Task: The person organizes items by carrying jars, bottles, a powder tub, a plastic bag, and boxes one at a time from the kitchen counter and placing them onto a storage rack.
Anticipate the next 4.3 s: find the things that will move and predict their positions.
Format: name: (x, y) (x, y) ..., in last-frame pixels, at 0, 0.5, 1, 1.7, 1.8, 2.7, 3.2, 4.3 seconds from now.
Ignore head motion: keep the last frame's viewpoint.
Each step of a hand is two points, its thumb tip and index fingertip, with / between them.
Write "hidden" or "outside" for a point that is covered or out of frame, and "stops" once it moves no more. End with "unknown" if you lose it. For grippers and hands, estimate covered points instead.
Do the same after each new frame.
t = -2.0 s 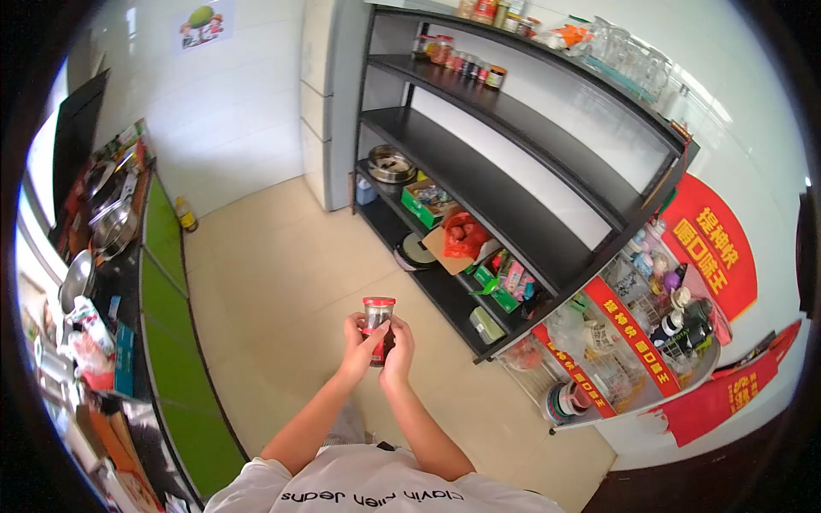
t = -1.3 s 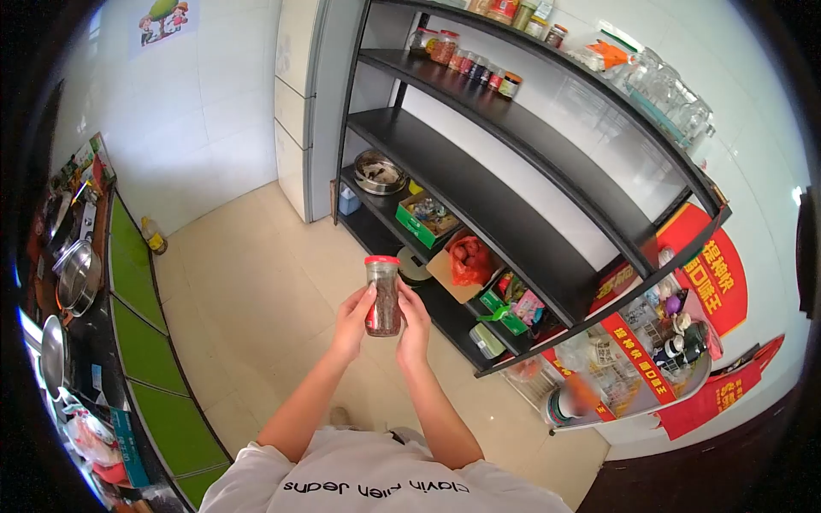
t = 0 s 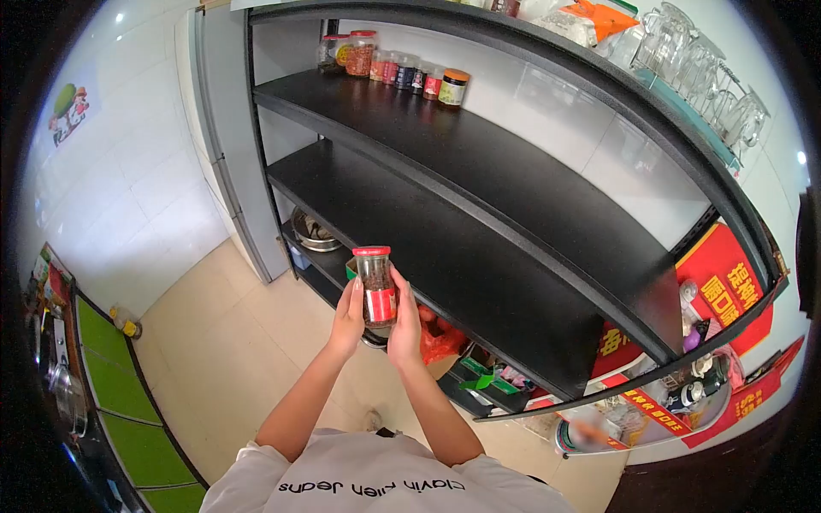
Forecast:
red-lidded glass spice jar: (376, 286) (394, 210) (423, 136) (458, 117) (465, 116) (481, 108) (474, 96) (474, 96)
left hand: (357, 282)/(363, 272) (380, 210)/(386, 200) (409, 129)/(416, 120) (443, 109)/(450, 100) (451, 108)/(454, 100) (458, 125)/(458, 120) (458, 128)/(464, 115) (445, 117)/(447, 103)
right hand: (408, 288)/(392, 267) (388, 221)/(409, 194) (412, 138)/(437, 113) (445, 121)/(463, 102) (452, 120)/(468, 103) (467, 123)/(482, 119) (455, 129)/(467, 112) (446, 119)/(462, 110)

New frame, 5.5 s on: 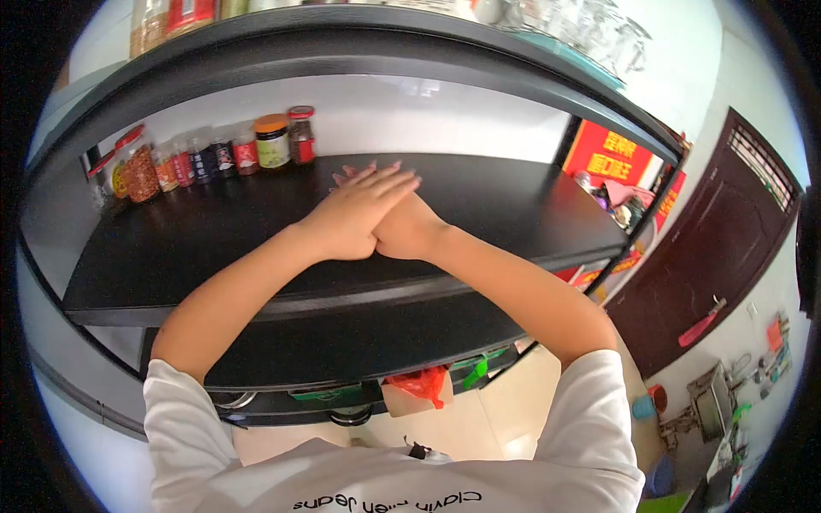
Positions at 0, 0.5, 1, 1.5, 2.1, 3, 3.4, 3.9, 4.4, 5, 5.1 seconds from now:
left hand: (370, 224)/(420, 182) (606, 425)/(638, 395) (633, 470)/(633, 464) (602, 447)/(600, 444) (631, 437)/(629, 439) (662, 440)/(659, 442) (685, 488)/(684, 488) outside unknown
right hand: (372, 231)/(352, 200) (481, 298)/(467, 278) (550, 404)/(549, 394) (588, 450)/(588, 447) (632, 441)/(633, 441) (661, 446)/(661, 444) (676, 504)/(675, 502) outside unknown

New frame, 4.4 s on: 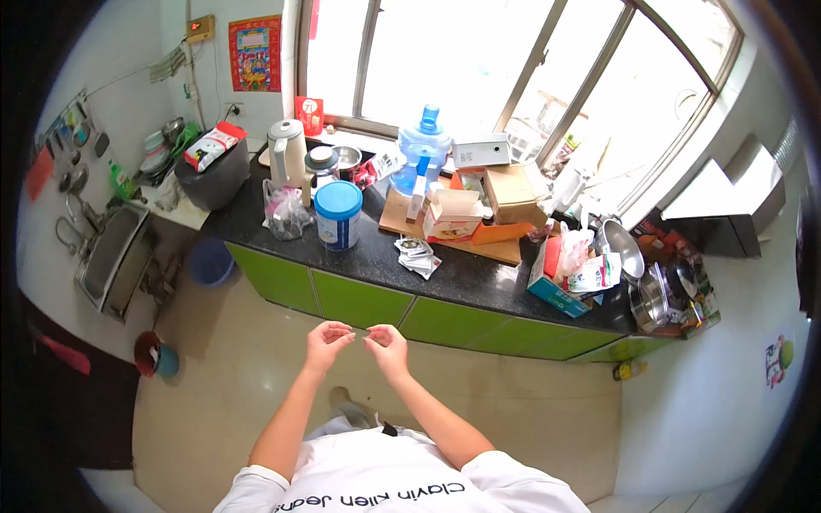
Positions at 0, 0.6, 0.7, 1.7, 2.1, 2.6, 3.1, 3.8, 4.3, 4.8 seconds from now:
white bottle with green label: (434, 194) (434, 194) (434, 194) (434, 194) (435, 193) (423, 209) (427, 206) (443, 198) (431, 251) (458, 315)
left hand: (351, 337)/(348, 328) (356, 297)/(356, 292) (355, 288)/(357, 285) (433, 208)/(439, 209) (432, 181)/(432, 181) (436, 189)/(439, 193) (437, 194)/(438, 196) (438, 188)/(437, 167) (422, 225)/(427, 227) (456, 285)/(465, 300)
right hand: (366, 338)/(371, 330) (375, 295)/(380, 294) (377, 291)/(383, 289) (453, 213)/(458, 210) (451, 170)/(454, 164) (427, 193)/(428, 187) (434, 187)/(436, 183) (449, 169)/(456, 169) (431, 237)/(438, 237) (456, 308)/(468, 310)

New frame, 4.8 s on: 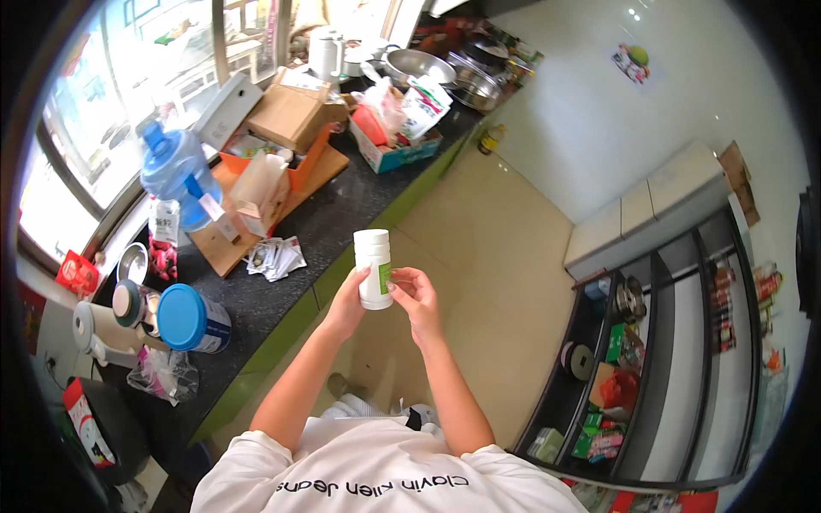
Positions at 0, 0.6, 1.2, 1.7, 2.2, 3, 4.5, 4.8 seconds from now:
white bottle with green label: (373, 269) (540, 343) (621, 396) (637, 384) (652, 336) (659, 320) (726, 330) (724, 340)
left hand: (364, 268)/(379, 264) (527, 332)/(535, 336) (620, 394)/(615, 392) (638, 378)/(633, 379) (654, 334)/(651, 334) (659, 319)/(656, 316) (722, 325)/(729, 325) (720, 335)/(727, 336)
right hand: (391, 286)/(397, 272) (552, 362)/(555, 347) (620, 407)/(628, 396) (635, 396)/(643, 388) (647, 346)/(656, 341) (656, 326)/(661, 326) (724, 327)/(730, 333) (722, 336)/(727, 343)

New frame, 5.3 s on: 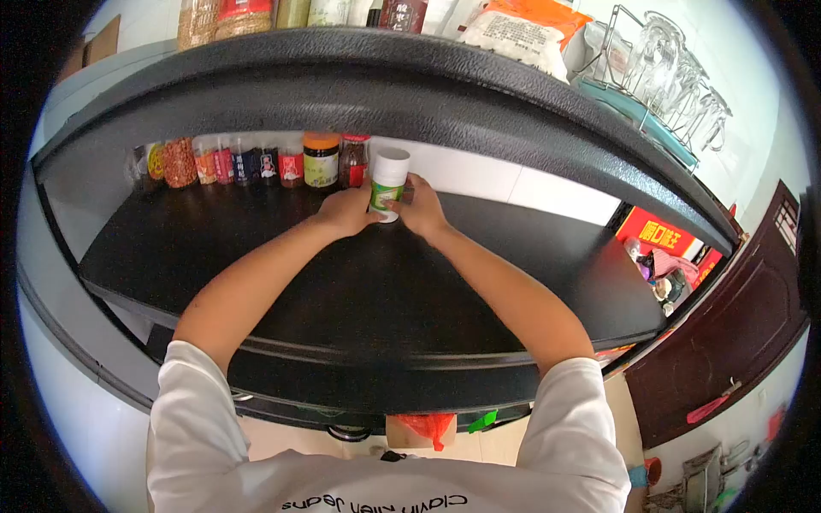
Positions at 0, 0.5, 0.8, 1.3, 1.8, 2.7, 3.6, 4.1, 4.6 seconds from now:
white bottle with green label: (387, 185) (378, 180) (377, 175) (383, 158) (383, 158) (383, 158) (383, 158) hidden hidden
left hand: (381, 216)/(370, 183) (372, 211)/(372, 181) (371, 212)/(371, 186) (404, 192)/(405, 185) (499, 439)/(497, 418) outside/(616, 506) outside (598, 509)/(601, 506) outside
right hand: (384, 203)/(399, 177) (384, 189)/(396, 188) (387, 193)/(395, 191) (391, 205)/(391, 196) (399, 218)/(404, 210) (475, 319)/(481, 316) outside outside outside

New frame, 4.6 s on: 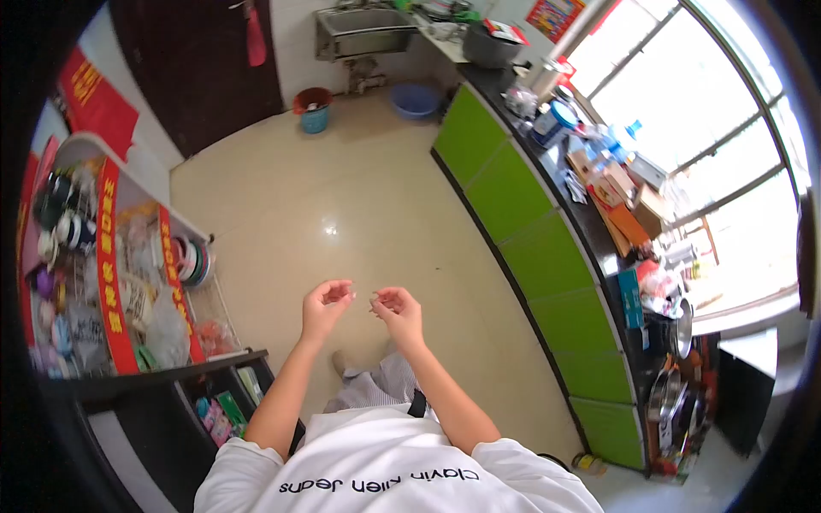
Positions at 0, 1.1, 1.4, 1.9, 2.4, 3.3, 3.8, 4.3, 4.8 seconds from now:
left hand: (350, 296)/(348, 285) (539, 224)/(538, 223) (546, 222)/(545, 219) (548, 171)/(546, 169) (536, 156)/(537, 156) (586, 203)/(586, 203) (604, 242)/(608, 244) (607, 224)/(608, 224) (598, 173)/(598, 172)
right hand: (373, 301)/(378, 293) (548, 233)/(552, 231) (556, 229)/(559, 228) (553, 176)/(558, 179) (542, 167)/(546, 169) unknown

